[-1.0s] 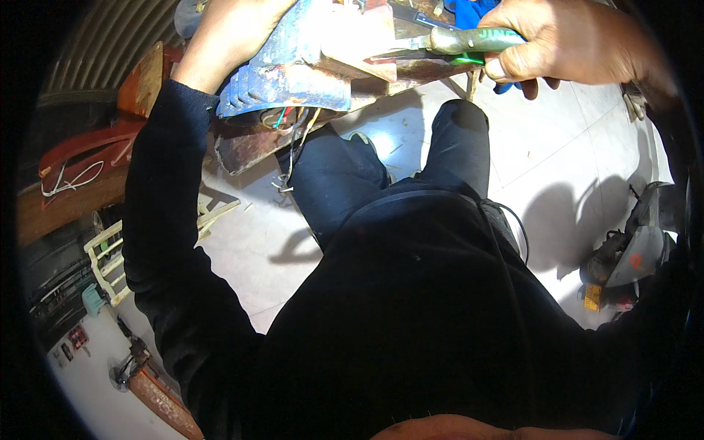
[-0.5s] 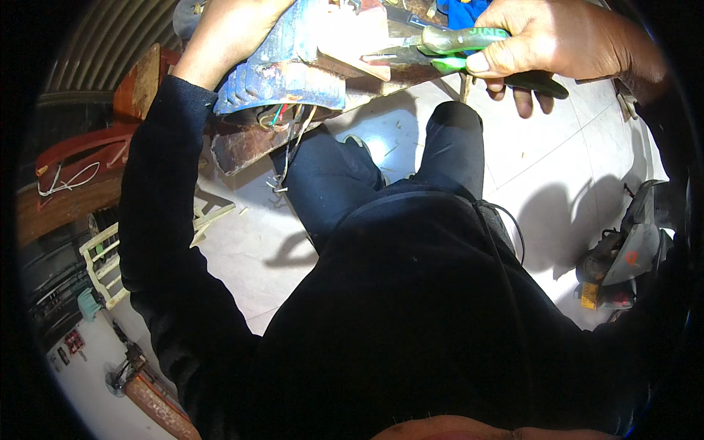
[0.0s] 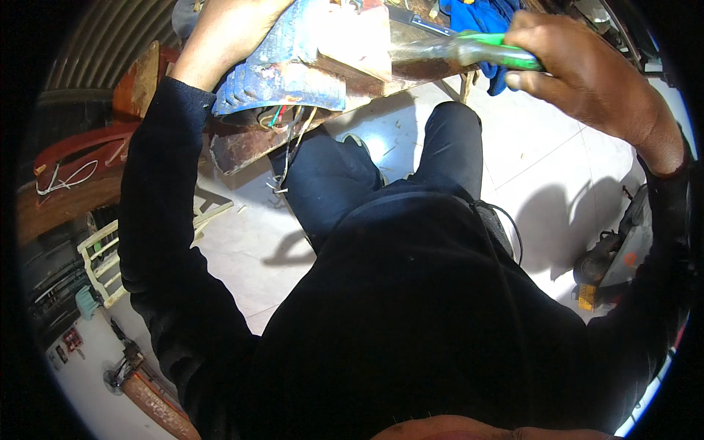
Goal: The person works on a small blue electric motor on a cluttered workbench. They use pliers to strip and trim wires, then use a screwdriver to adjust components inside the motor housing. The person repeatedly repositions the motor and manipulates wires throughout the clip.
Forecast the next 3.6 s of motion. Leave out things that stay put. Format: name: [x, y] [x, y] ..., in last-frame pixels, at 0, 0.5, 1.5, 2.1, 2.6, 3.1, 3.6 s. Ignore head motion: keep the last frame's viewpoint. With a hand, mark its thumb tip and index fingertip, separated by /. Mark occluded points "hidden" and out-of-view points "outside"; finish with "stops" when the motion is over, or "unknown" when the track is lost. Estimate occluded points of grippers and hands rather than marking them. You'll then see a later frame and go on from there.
blue electric motor: [295, 55] [294, 53] [294, 55] [287, 57] [283, 58] stops
green-handled pliers: [471, 51] outside [456, 7] stops
left hand: [302, 5]/outside [295, 10]/outside [296, 10]/outside [290, 2]/outside [282, 4]/outside [270, 3]/outside [273, 1]/outside
right hand: [512, 73]/[507, 37] [454, 13]/outside [367, 62]/[376, 41] [365, 60]/[358, 27] [366, 57]/[359, 20] [359, 58]/[351, 16] [363, 62]/[353, 15]

